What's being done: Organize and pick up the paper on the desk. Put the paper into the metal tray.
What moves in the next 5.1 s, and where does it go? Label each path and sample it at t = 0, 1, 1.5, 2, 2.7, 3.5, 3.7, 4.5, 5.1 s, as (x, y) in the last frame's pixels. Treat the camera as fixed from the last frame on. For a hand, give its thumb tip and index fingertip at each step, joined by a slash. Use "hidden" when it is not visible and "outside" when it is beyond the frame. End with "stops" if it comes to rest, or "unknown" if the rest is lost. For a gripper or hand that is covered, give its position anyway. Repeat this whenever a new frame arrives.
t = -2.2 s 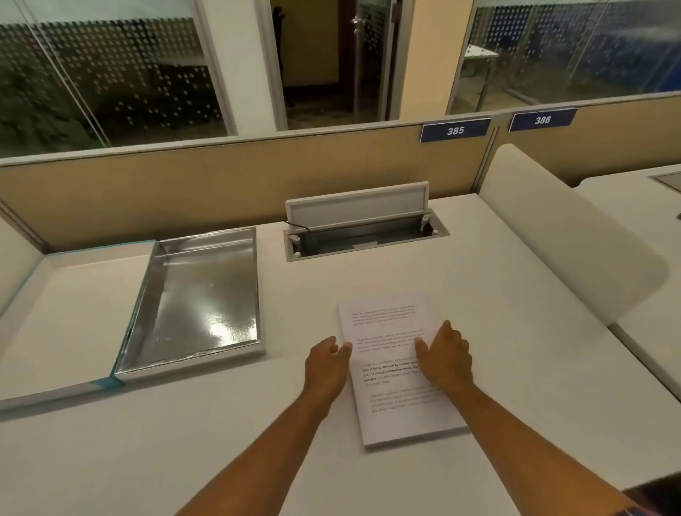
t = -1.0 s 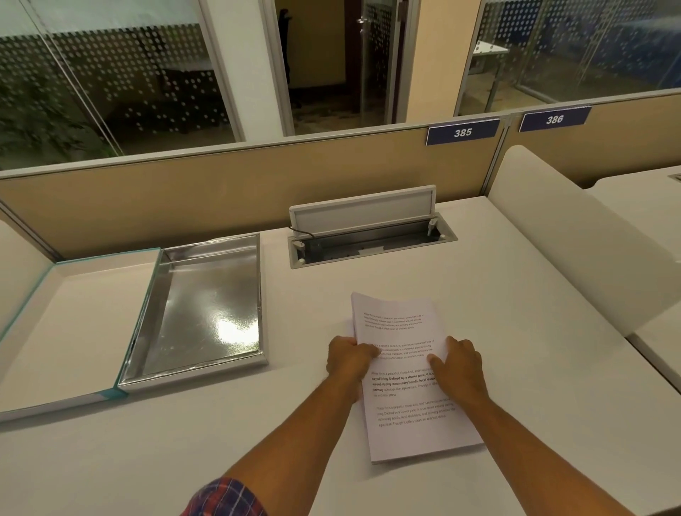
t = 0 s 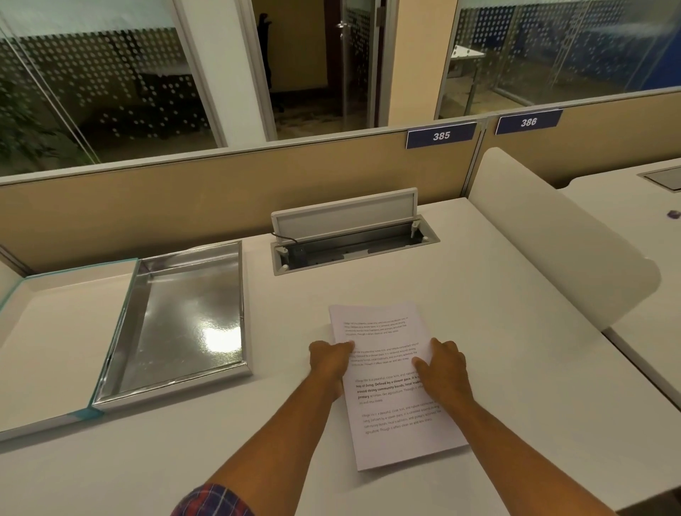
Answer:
stack of printed paper: (392, 381) (318, 340) (317, 343) (318, 335) (193, 309) (188, 311) (186, 313) stops
left hand: (352, 349)/(354, 345) (266, 344)/(264, 317) (270, 365)/(257, 338) (271, 380)/(267, 360) (140, 333)/(143, 327) (149, 334)/(151, 331) (149, 337)/(151, 331) (180, 360)/(161, 329) (104, 358)/(60, 343)
right hand: (417, 358)/(429, 356) (374, 328)/(371, 313) (371, 352)/(366, 339) (366, 354)/(361, 349) (227, 308)/(232, 314) (218, 314)/(230, 311) (211, 318)/(231, 303) (196, 362)/(214, 324) (195, 360)/(213, 325)

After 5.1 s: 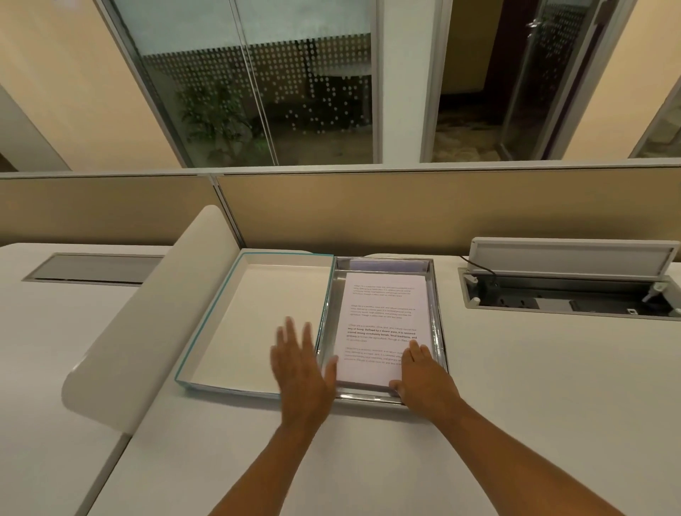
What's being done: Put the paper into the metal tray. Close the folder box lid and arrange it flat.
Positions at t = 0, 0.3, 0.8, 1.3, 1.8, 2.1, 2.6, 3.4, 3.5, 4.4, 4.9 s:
teal and white box lid: (264, 319) (264, 321) (257, 302) (309, 277) (362, 304) (376, 307) (379, 318) (379, 322) (379, 322) (381, 329) (385, 334)
left hand: (325, 356)/(293, 329) (255, 377)/(209, 398) (257, 364)/(225, 354) (312, 364)/(282, 334) (363, 385)/(358, 347) (383, 396)/(356, 344) (320, 362)/(319, 366) (324, 363)/(312, 358) (334, 345)/(311, 332) (370, 307)/(357, 285) (370, 330)/(351, 302)
right hand: (390, 380)/(406, 346) (390, 380)/(407, 346) (391, 380)/(406, 347) (387, 357)/(405, 320) (416, 308)/(425, 308) (429, 335)/(441, 334) (438, 360)/(444, 363) (434, 371)/(449, 366) (428, 366)/(451, 348) (390, 364)/(410, 338) (399, 302)/(416, 279)

